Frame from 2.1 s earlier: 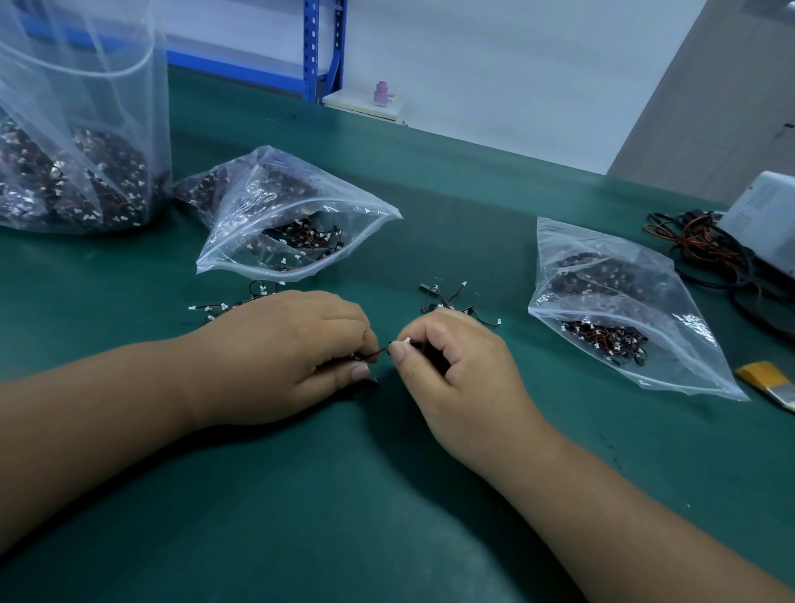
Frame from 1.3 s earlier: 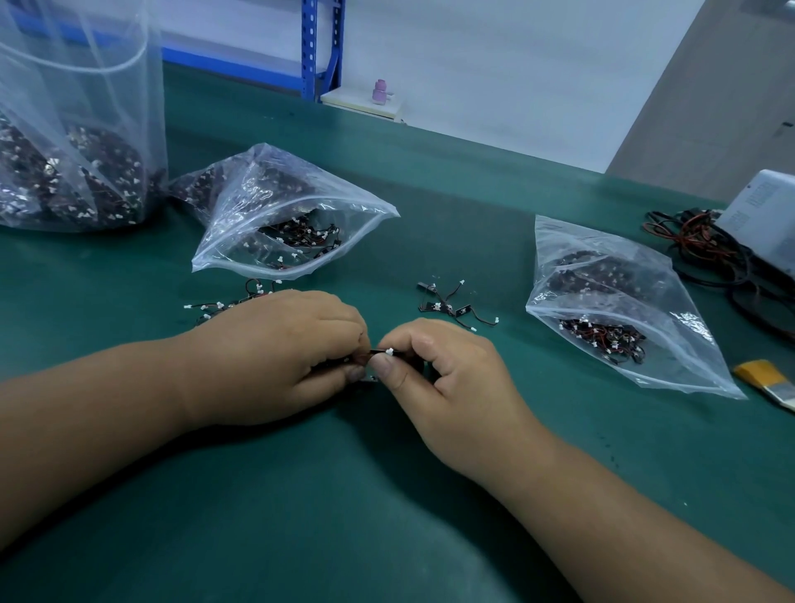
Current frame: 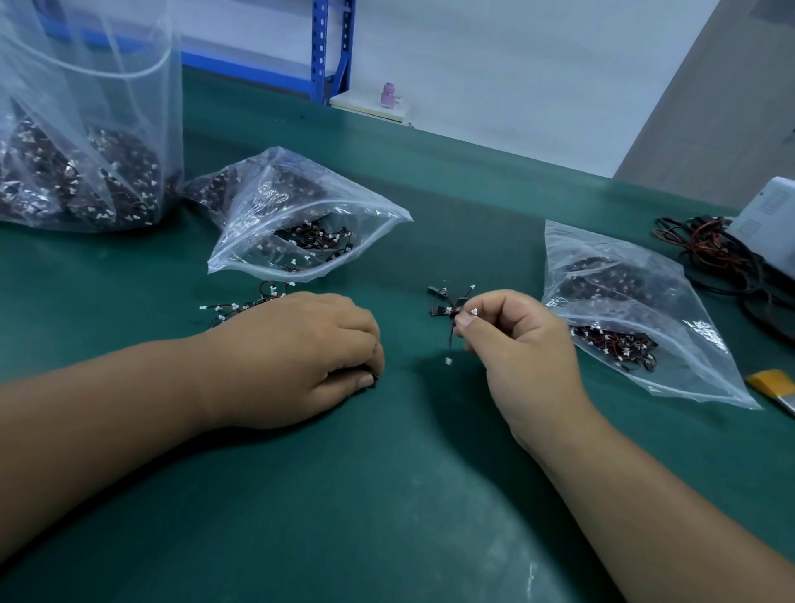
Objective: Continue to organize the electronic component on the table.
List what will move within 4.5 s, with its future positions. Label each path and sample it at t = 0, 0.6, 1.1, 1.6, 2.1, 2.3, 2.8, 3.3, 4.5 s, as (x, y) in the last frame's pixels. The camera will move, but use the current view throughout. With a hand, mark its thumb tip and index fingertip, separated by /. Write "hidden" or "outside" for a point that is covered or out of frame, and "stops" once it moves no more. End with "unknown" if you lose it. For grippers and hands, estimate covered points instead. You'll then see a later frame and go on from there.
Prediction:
small black component with wire: (453, 331) (407, 360) stops
small black component with wire: hidden hidden hidden hidden hidden hidden hidden (412, 356) (431, 333)
left hand: (372, 377)/(377, 380) (374, 380)/(375, 378) (374, 379)/(373, 375) (375, 383)/(370, 376) (382, 392)/(369, 382) (381, 387)/(380, 383) (381, 375)/(385, 373) (380, 380)/(374, 375) (375, 382)/(370, 381)
right hand: (457, 316)/(457, 321) (466, 306)/(463, 309) (463, 316)/(466, 308) (469, 316)/(467, 309) (437, 347)/(438, 342) (446, 335)/(439, 340) (376, 374)/(395, 389) (422, 351)/(439, 377) (457, 313)/(465, 348)

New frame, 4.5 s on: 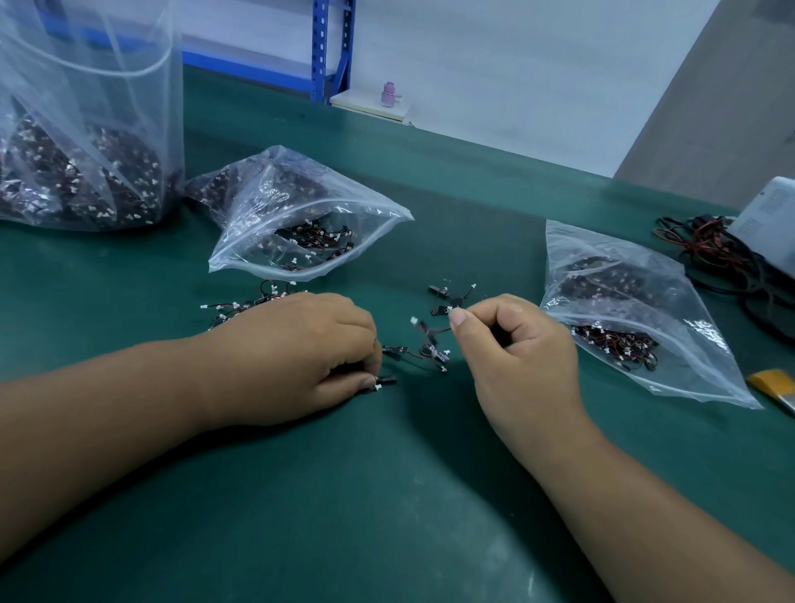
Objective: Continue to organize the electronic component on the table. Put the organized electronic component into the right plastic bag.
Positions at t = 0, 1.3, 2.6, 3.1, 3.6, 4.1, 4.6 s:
small bunch of wired components: (448, 300) (448, 300) (448, 300) (442, 315) hidden hidden hidden
small black component with wire: (397, 352) (397, 352) (397, 352) (394, 335) hidden hidden hidden
right hand: (458, 313)/(466, 347) (411, 356)/(410, 357) (425, 339)/(431, 297) (397, 330)/(452, 274) (420, 297)/(417, 274) (444, 304)/(453, 308) (450, 331)/(474, 341)

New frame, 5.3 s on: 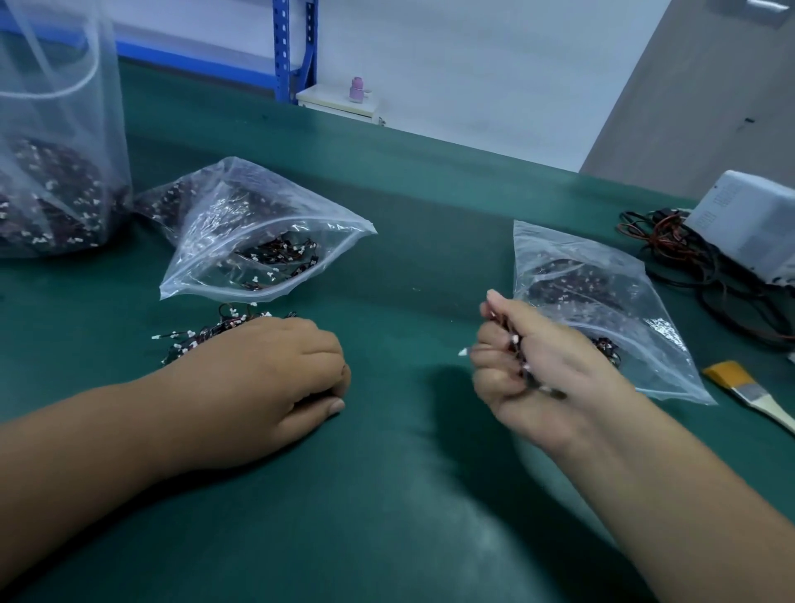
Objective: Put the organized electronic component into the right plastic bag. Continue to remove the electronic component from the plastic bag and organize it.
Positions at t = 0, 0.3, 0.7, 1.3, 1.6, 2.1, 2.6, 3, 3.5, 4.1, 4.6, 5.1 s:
tangled pile of wired components: (211, 329) (211, 329) (211, 329) (305, 388) (301, 377) (304, 368) (303, 380) (311, 371) (324, 376) (333, 383) (328, 372) (324, 374)
small bunch of wired components: (519, 352) (533, 371) (563, 368) (574, 330) (577, 317) hidden hidden hidden hidden hidden hidden hidden
left hand: (345, 402)/(333, 404) (344, 401)/(331, 404) (342, 400)/(329, 402) (345, 414)/(333, 367) (341, 392)/(331, 338) (323, 374)/(307, 375) (342, 399)/(323, 337) (329, 372)/(318, 362) (329, 390)/(341, 348) (352, 394)/(360, 363) (349, 379)/(345, 370) (341, 372)/(337, 375)
right hand: (480, 300)/(490, 316) (499, 337)/(506, 343) (521, 334)/(529, 342) (594, 309)/(596, 334) (548, 305)/(579, 317) (550, 328)/(557, 350) (405, 367)/(418, 371) (401, 373)/(412, 374) (331, 385)/(327, 370) (355, 379)/(339, 380) (365, 360)/(349, 362) (378, 354)/(369, 357)

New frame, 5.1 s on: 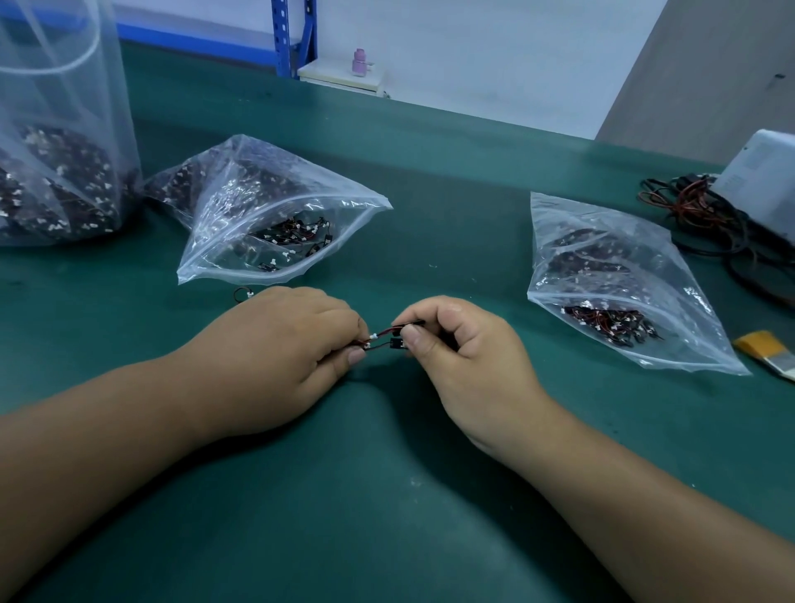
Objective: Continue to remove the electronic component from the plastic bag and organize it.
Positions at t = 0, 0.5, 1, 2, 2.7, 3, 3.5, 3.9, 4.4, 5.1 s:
small black component with wire: (395, 342) (402, 352) (401, 348) (459, 336) (459, 336) (459, 336) (459, 336) (459, 336) (459, 336) (463, 324)
small black component with wire: (395, 329) (398, 335) (402, 329) (452, 293) (446, 306) stops
black and silver component with wire: hidden hidden hidden (392, 386) (394, 384) (392, 381) (387, 378) (414, 338) (419, 321) (419, 321)
left hand: (365, 351)/(359, 354) (364, 351)/(363, 358) (352, 352)/(345, 359) (367, 360)/(351, 362) (369, 365)/(353, 362) (375, 364)/(350, 363) stops
right hand: (400, 332)/(393, 335) (407, 340)/(400, 348) (414, 338)/(405, 343) (465, 308)/(461, 303) (493, 319)/(475, 307) (461, 343)/(457, 332) (404, 380)/(412, 373) (433, 351)/(440, 361) (477, 323)/(455, 305) (491, 341)/(455, 315)

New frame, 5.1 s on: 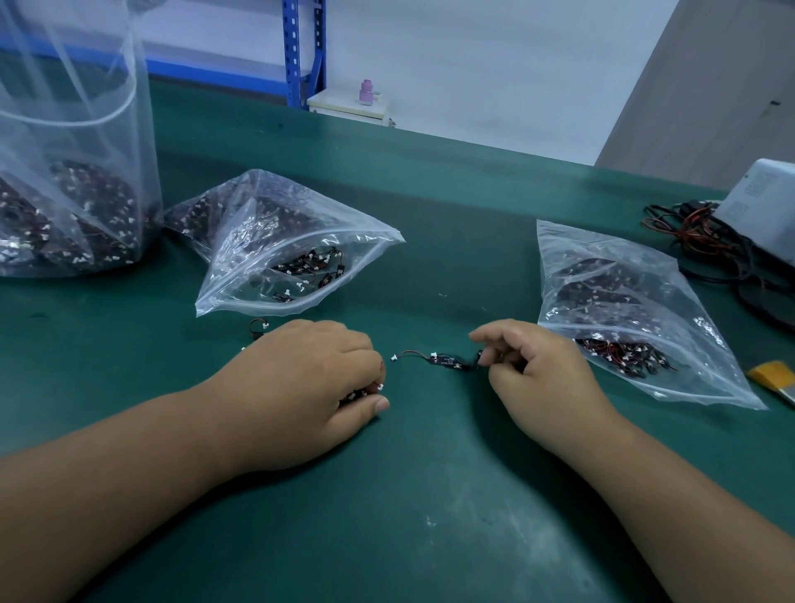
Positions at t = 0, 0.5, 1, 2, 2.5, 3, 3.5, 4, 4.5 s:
tangled pile of wired components: (360, 394) (362, 393) (365, 391) (373, 398) (386, 398) (382, 405) stops
small bunch of wired components: hidden hidden hidden hidden hidden (398, 399) (440, 395) (459, 353) (495, 333)
left hand: (391, 398)/(369, 394) (388, 397)/(370, 397) (376, 389)/(376, 393) (403, 411)/(387, 398) (405, 409)/(387, 394) (397, 421)/(389, 399) (396, 410)/(383, 408) stops
right hand: (503, 372)/(467, 347) (461, 367)/(454, 328) (487, 365)/(472, 314) (381, 409)/(397, 417) (392, 400)/(412, 414) (409, 395)/(430, 420) (454, 379)/(476, 408) (472, 348)/(475, 373) (496, 341)/(497, 348)

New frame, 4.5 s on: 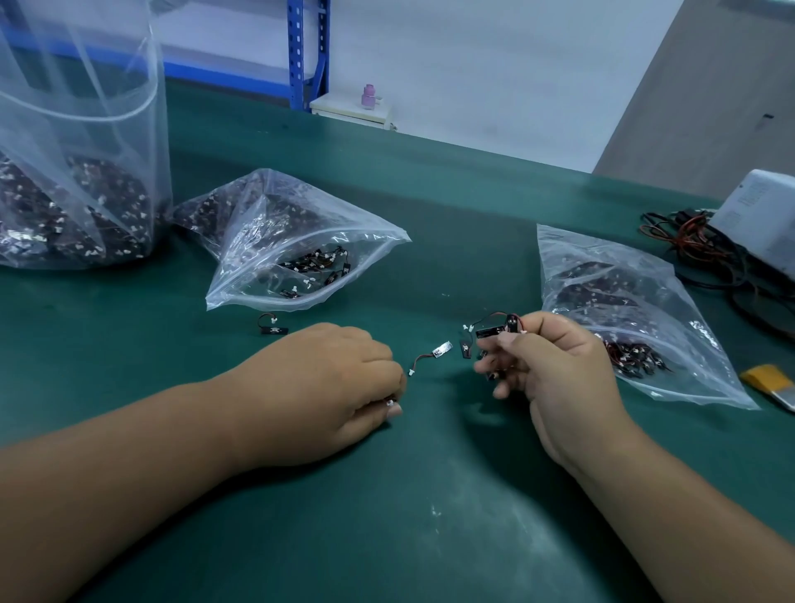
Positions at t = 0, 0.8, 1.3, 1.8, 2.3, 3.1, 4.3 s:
small bunch of wired components: (499, 331) (491, 359) (478, 346) (463, 386) stops
small black component with wire: hidden hidden hidden hidden hidden (404, 405) (471, 333)
left hand: (402, 406)/(386, 402) (402, 407)/(386, 402) (402, 406)/(386, 403) (406, 408)/(387, 405) (388, 404)/(385, 404) (396, 410)/(378, 407) (380, 405)/(388, 402)
right hand: (500, 339)/(501, 345) (496, 344)/(508, 369) (472, 348)/(479, 337) (475, 332)/(477, 329) (490, 330)/(487, 331) (385, 398)/(433, 414) (487, 329)/(483, 354)

